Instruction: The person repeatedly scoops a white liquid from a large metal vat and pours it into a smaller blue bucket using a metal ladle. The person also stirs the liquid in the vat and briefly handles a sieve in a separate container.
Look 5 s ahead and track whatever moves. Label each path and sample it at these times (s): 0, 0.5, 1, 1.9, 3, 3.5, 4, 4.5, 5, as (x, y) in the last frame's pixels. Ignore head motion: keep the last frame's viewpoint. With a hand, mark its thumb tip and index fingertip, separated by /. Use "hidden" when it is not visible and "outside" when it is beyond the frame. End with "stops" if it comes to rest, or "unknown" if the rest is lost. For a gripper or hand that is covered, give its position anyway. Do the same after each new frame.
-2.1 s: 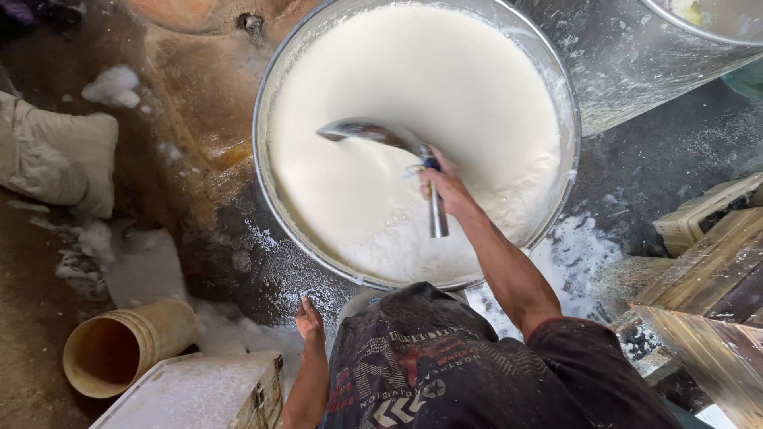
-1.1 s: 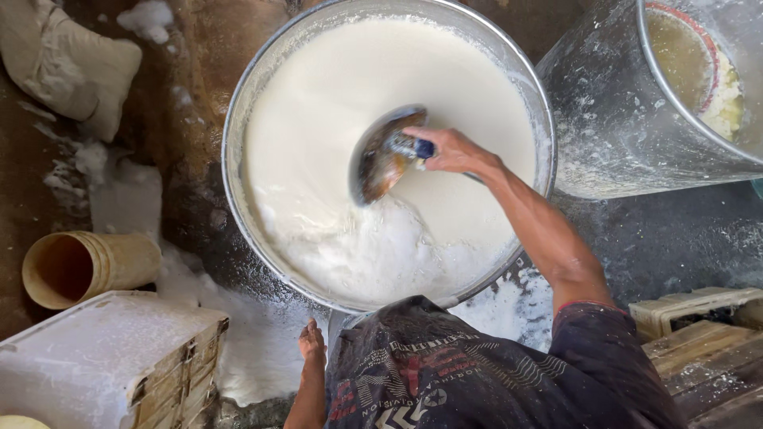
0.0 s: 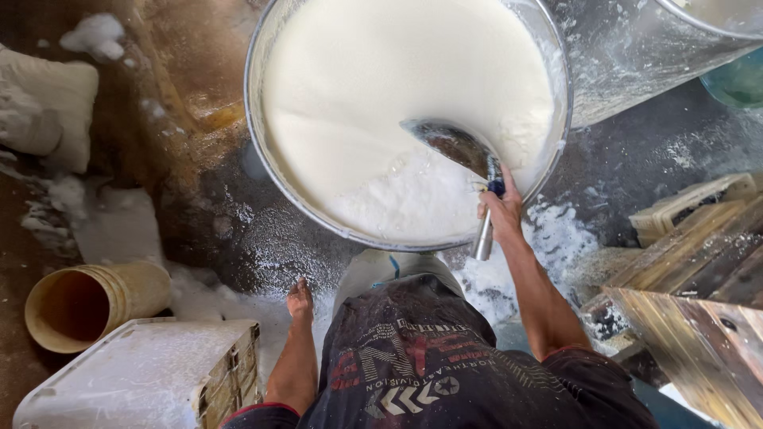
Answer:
large metal ladle: (459, 149) (405, 160) (448, 201) (539, 189) (591, 297) outside outside (653, 92) (574, 10)
left hand: (302, 268)/(306, 271) (296, 284)/(296, 290) (296, 290)/(305, 298) (253, 252)/(264, 259) (571, 195)/(556, 189) (553, 150)/(541, 146) (503, 117)/(491, 124) (491, 170)/(482, 183) (531, 188)/(522, 206)
right hand: (481, 195)/(503, 162) (439, 199)/(451, 163) (492, 221)/(487, 179) (566, 168)/(562, 144) (595, 335)/(618, 334) (735, 296)/(729, 290) (710, 218)/(704, 221) (656, 151)/(656, 151) (612, 26)/(624, 12)

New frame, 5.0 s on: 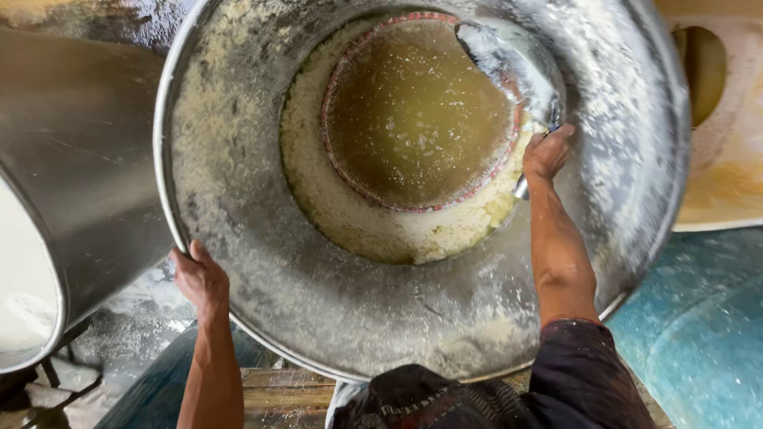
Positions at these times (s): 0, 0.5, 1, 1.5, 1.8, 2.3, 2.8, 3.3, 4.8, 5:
large metal ladle: (515, 77) (448, 130) (430, 200) outside outside (503, 23) (430, 96) (463, 132) (463, 75) (435, 108)
left hand: (193, 240)/(192, 250) (209, 300)/(204, 309) (238, 301)/(230, 312) (242, 297)/(245, 307) (252, 302)/(260, 311) (253, 259)/(255, 269) (246, 262)/(248, 278) (265, 227)/(263, 241) (258, 250)/(258, 263) (261, 251)/(263, 266)
right hand: (538, 135)/(563, 129) (466, 186)/(469, 189) (468, 269)/(483, 281) outside outside (542, 77)/(564, 60) (454, 148)/(456, 148) (484, 207)/(496, 222) (480, 109)/(492, 104) (456, 154)/(457, 158)

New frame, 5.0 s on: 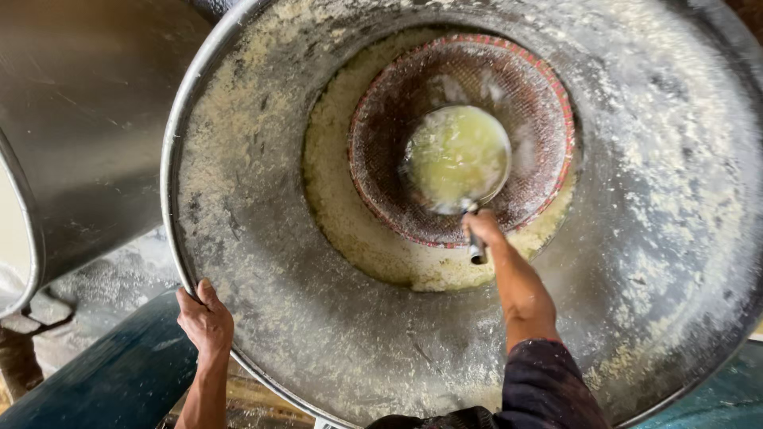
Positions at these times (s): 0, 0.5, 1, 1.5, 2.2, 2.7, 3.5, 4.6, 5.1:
large metal ladle: (458, 161) (496, 261) outside (627, 203) (461, 158) (446, 223) outside (473, 135) (711, 192)
left hand: (206, 280)/(203, 294) (250, 264)/(243, 277) (241, 277)/(237, 288) (233, 242)/(232, 254) (234, 271)/(232, 281) (271, 256)/(265, 269) (282, 211)/(282, 223) (312, 214)/(305, 226) (287, 159)/(285, 164)
right hand: (463, 219)/(463, 222) (488, 326)/(491, 340) outside (576, 239)/(579, 241) (463, 208)/(464, 212) (457, 283)/(459, 293) (724, 264)/(717, 259) (464, 198)/(464, 205) (655, 257)/(637, 257)

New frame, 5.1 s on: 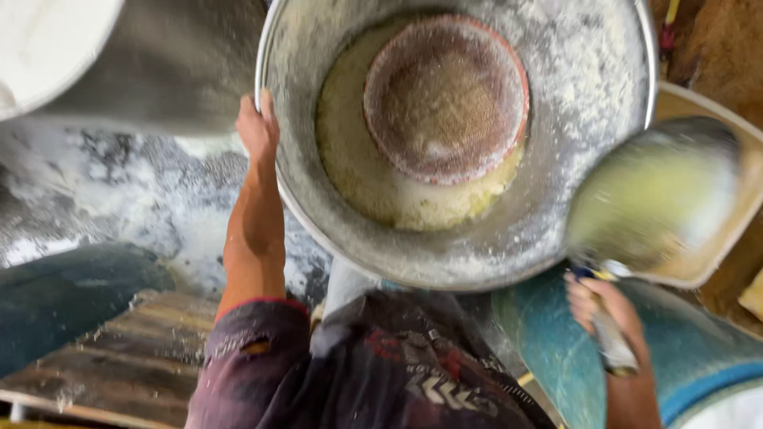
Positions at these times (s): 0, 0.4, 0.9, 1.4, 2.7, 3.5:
large metal ladle: (650, 200) (691, 217) (388, 153) (396, 173) (332, 180) (332, 180)
round red plastic sieve: (446, 99) (446, 99) (446, 99) (446, 99) (447, 57) (444, 75)
left hand: (261, 91)/(258, 100) (298, 185)/(301, 195) (335, 250)/(326, 254) (371, 256)/(372, 267) (360, 284)/(360, 288) (365, 230)/(361, 235)
right hand: (588, 282)/(572, 281) (643, 241)/(627, 241) (460, 165)/(447, 138) (408, 172)/(387, 170) (464, 144)/(469, 143) (469, 82)/(473, 80)

